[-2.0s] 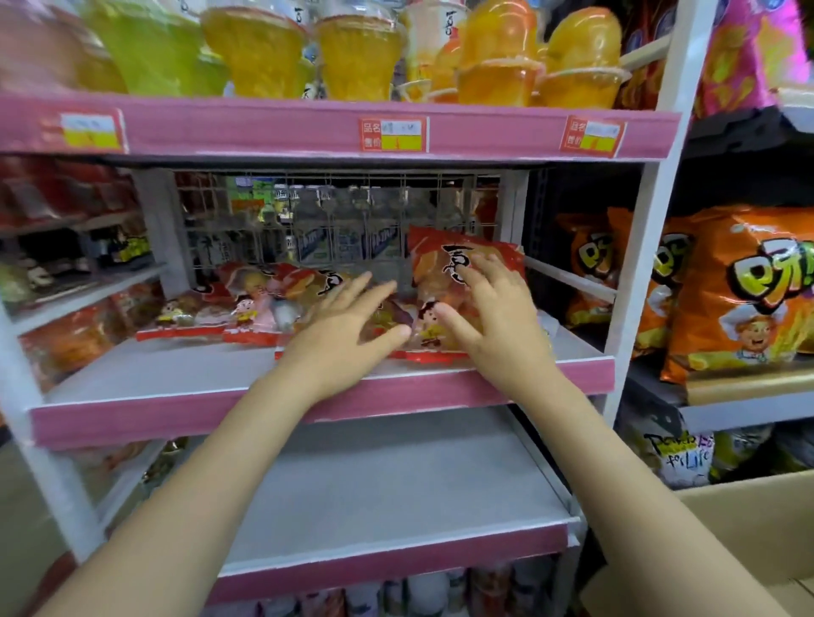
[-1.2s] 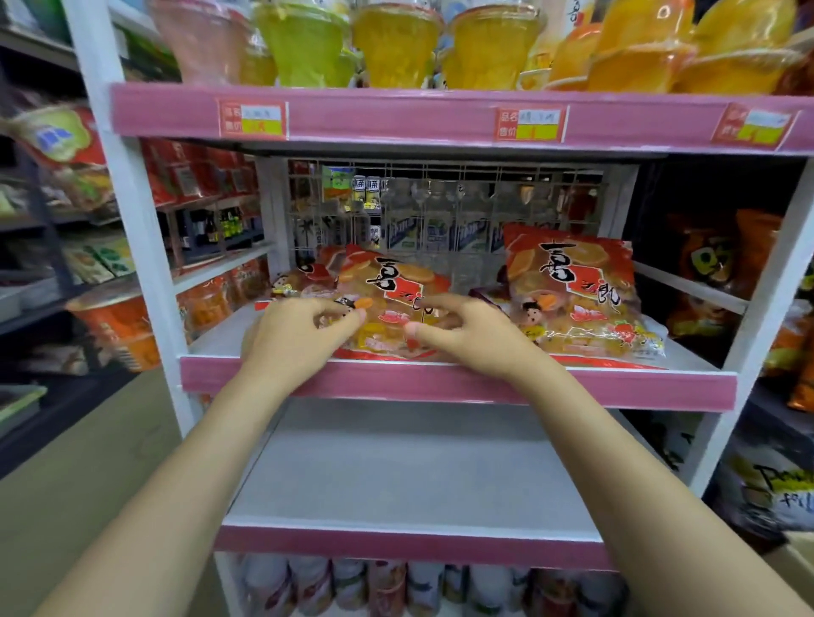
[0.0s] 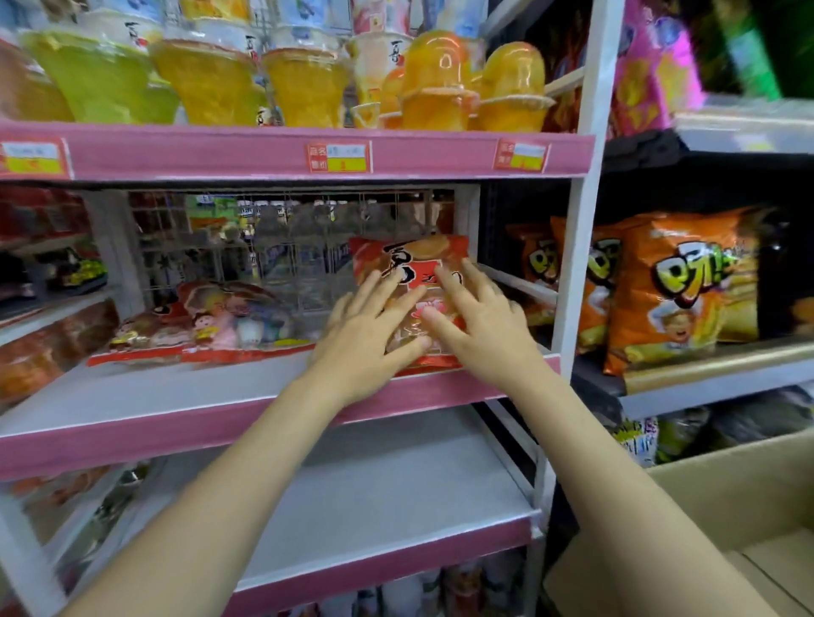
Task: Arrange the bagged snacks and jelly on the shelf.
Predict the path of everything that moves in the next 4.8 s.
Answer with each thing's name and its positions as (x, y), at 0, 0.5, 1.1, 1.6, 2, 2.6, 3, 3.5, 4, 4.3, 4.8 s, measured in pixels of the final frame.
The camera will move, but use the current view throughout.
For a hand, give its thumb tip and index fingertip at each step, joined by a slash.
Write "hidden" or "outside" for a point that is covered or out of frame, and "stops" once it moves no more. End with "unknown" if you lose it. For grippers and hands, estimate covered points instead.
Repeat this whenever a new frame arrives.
red bag of orange jellies: (417, 315) (433, 307) (418, 309) (431, 309) stops
red bag of pastel jellies: (242, 321) (242, 321) (242, 321) (216, 319) (227, 315) (246, 315) (235, 321) (263, 342) (251, 352) (263, 344) (134, 358)
red bag of assorted jellies: (142, 336) (142, 336) (142, 336) (142, 336) (149, 341) (138, 364) (114, 372) (115, 357) (106, 343) (106, 343) hidden
left hand: (429, 334)/(421, 277) (438, 335)/(427, 280) (405, 349)/(393, 294) (190, 358)/(171, 320) (198, 360)/(174, 325) (144, 391)/(136, 348) (168, 398)/(165, 349) (172, 382)/(170, 349) (222, 338)/(213, 331) (265, 354)/(223, 297) (119, 322)/(104, 299)
right hand: (426, 307)/(438, 263) (424, 314)/(438, 266) (413, 319)/(419, 273) (172, 353)/(197, 297) (192, 364)/(219, 326) (196, 330)/(239, 322) (197, 355)/(227, 300) (216, 355)/(242, 324) (226, 326)/(294, 309) (251, 315)/(285, 287) (149, 324)/(163, 286)

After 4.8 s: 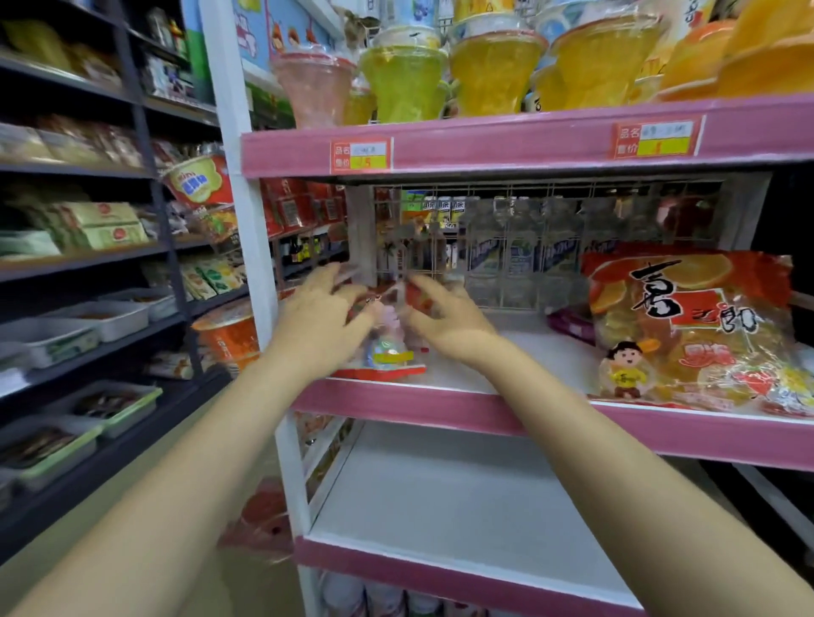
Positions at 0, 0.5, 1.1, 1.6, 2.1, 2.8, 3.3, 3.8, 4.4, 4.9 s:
red bag of orange jellies: (697, 331) (697, 331) (697, 331) (697, 331) (677, 328) (528, 275) (482, 325) (475, 321) (500, 324) (500, 324)
red bag of pastel jellies: (375, 331) (377, 331) (378, 334) (376, 334) (353, 331) stops
left hand: (381, 299)/(366, 277) (401, 350)/(401, 321) (373, 338)/(370, 304) (392, 340)/(385, 310) (682, 357)/(624, 290) (515, 299)/(488, 242) (445, 332)/(426, 300) (444, 331)/(428, 298) (519, 334)/(518, 326) (716, 363)/(646, 294)
right hand: (399, 303)/(407, 271) (393, 325)/(395, 300) (380, 326)/(378, 300) (398, 301)/(408, 268) (692, 328)/(778, 306) (549, 279)/(579, 252) (474, 341)/(476, 304) (450, 335)/(461, 301) (621, 293)/(633, 267) (723, 338)/(767, 333)

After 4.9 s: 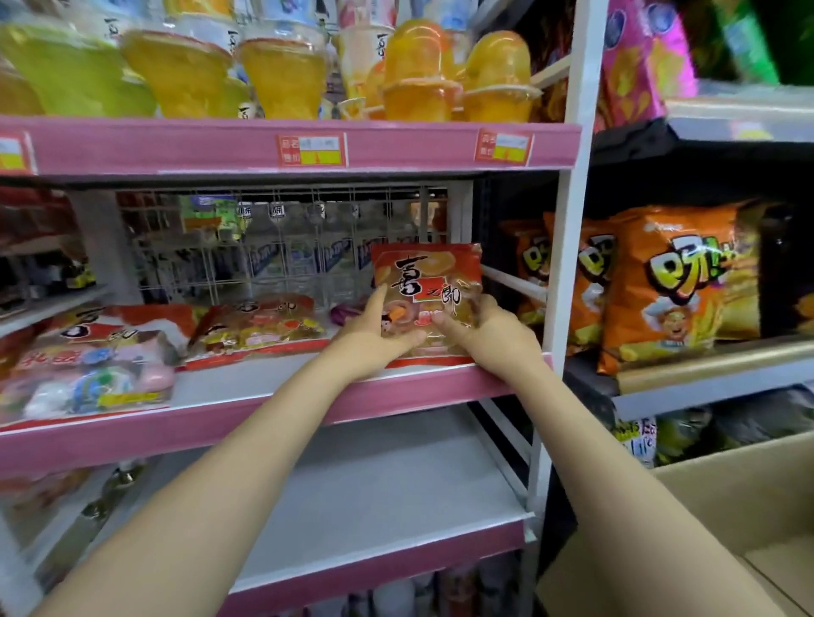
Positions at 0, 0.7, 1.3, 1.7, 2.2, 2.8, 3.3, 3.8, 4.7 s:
red bag of orange jellies: (426, 303) (266, 320) (247, 336) (246, 338) (227, 342) (223, 342) (217, 343) (193, 342) (227, 341)
red bag of pastel jellies: (102, 363) (102, 363) (102, 363) (102, 363) (102, 363) (102, 363) (122, 362) (117, 360) (85, 365)
left hand: (428, 331)/(386, 283) (246, 325)/(243, 299) (233, 348)/(231, 310) (239, 352)/(228, 315) (221, 334)/(212, 304) (207, 337)/(227, 316) (128, 345)/(128, 317) (132, 355)/(130, 318) (330, 339)/(315, 313)
right hand: (433, 311)/(470, 302) (283, 328)/(324, 319) (252, 338)/(262, 305) (257, 328)/(291, 299) (252, 332)/(274, 298) (243, 341)/(254, 314) (180, 335)/(207, 307) (170, 352)/(196, 317) (399, 315)/(441, 295)

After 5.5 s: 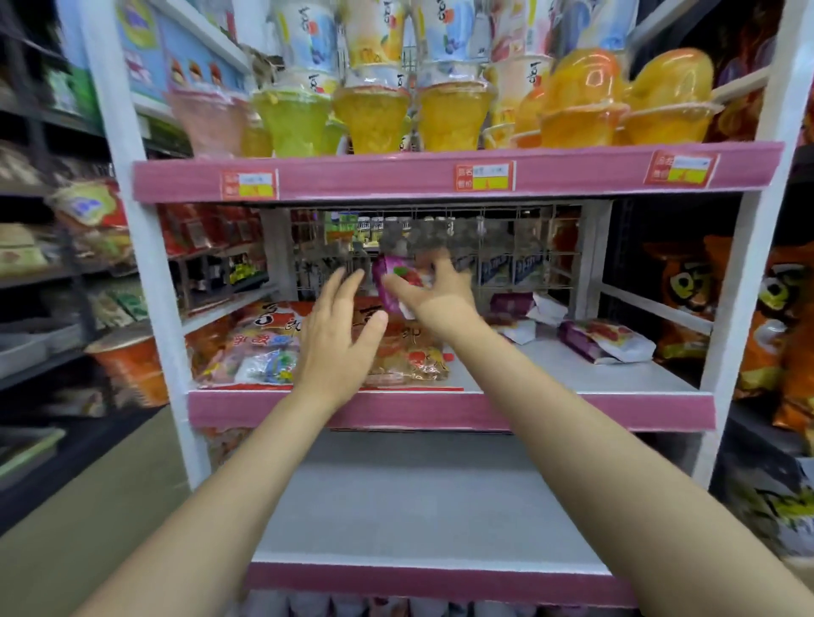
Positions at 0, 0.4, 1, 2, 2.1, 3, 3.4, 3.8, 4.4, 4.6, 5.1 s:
purple and white jelly pouch: (402, 288) (358, 320) stops
purple and white jelly pouch: (511, 328) (511, 328) (480, 328) (478, 337) (478, 335) (483, 335) (483, 335) (483, 335) hidden hidden hidden
purple and white jelly pouch: (528, 307) (528, 307) (528, 307) (528, 307) (528, 307) (522, 319) (527, 318) (529, 313) (535, 298) (534, 300) (492, 319)
left hand: (382, 309)/(361, 270) (366, 335)/(360, 298) (455, 346)/(446, 324) (456, 346)/(446, 324) (455, 347)/(445, 325) (486, 347)/(470, 329) (496, 350)/(475, 336) (497, 349)/(477, 335) (528, 309)/(502, 274) (510, 274)/(517, 281) (486, 332)/(477, 269)
right hand: (386, 276)/(422, 261) (381, 329)/(375, 304) (474, 337)/(488, 304) (477, 355)/(466, 330) (473, 355)/(466, 330) (516, 339)/(543, 306) (521, 334)/(541, 310) (537, 307)/(553, 307) (551, 287)/(568, 283) (522, 310)/(546, 300) (498, 310)/(491, 320)

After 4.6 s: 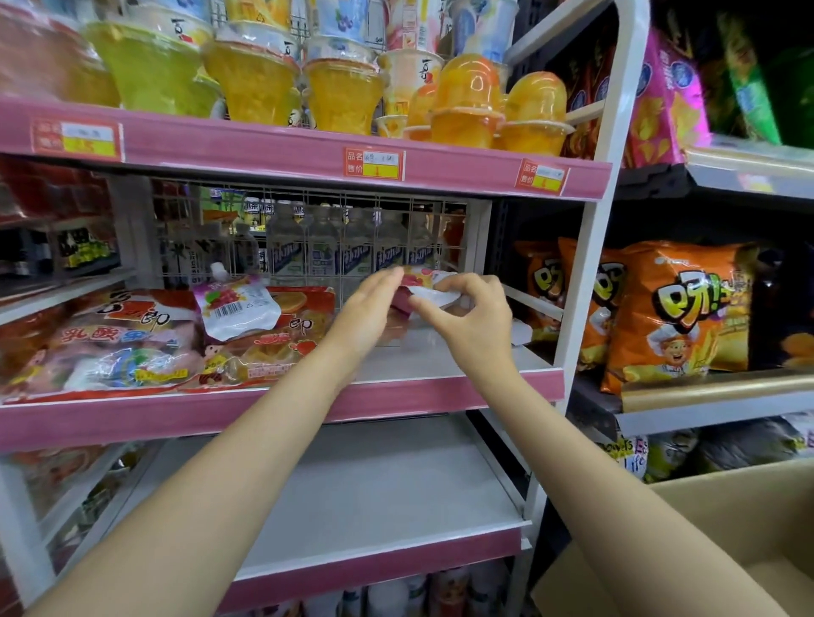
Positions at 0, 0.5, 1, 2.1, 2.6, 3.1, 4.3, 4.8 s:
purple and white jelly pouch: (235, 307) (235, 307) (235, 307) (235, 307) (237, 305) (224, 282) (368, 304) (385, 328)
purple and white jelly pouch: (425, 290) (386, 309) (381, 331) (379, 324) (376, 323) (376, 323) hidden hidden
left hand: (403, 264)/(409, 271) (380, 321)/(371, 258) (387, 346)/(371, 307) (371, 343)/(368, 314) (226, 320)/(214, 296) (237, 290)/(208, 246) (343, 288)/(365, 300) (379, 355)/(371, 300)
right hand: (413, 300)/(435, 290) (392, 299)/(385, 309) (384, 323)/(396, 302) (391, 354)/(397, 330) (241, 332)/(249, 284) (259, 325)/(251, 283) (379, 302)/(360, 307) (388, 312)/(403, 302)

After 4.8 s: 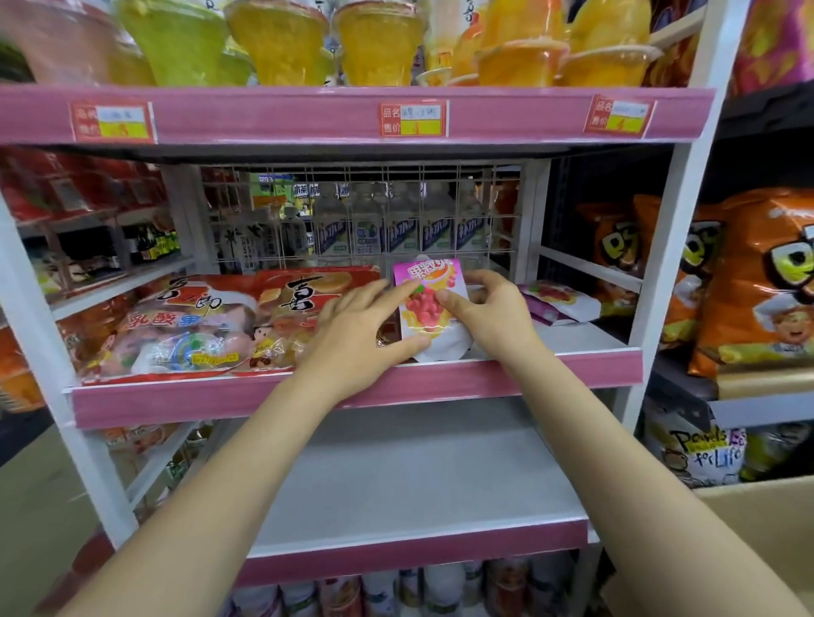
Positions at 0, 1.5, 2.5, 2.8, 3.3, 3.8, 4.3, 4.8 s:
purple and white jelly pouch: (557, 303) (557, 303) (512, 304) (508, 312) (516, 305) (479, 252) (413, 282) (434, 299)
left hand: (427, 336)/(417, 277) (419, 330)/(409, 276) (489, 332)/(471, 273) (488, 327)/(470, 273) (480, 323)/(465, 279) (483, 292)/(464, 287) (416, 267)/(419, 271) (443, 333)/(424, 290)
right hand: (436, 290)/(451, 278) (438, 329)/(443, 268) (507, 322)/(509, 290) (510, 327)/(533, 287) (540, 299)/(543, 292) (524, 265)/(518, 255) (471, 278)/(447, 301) (440, 319)/(441, 309)

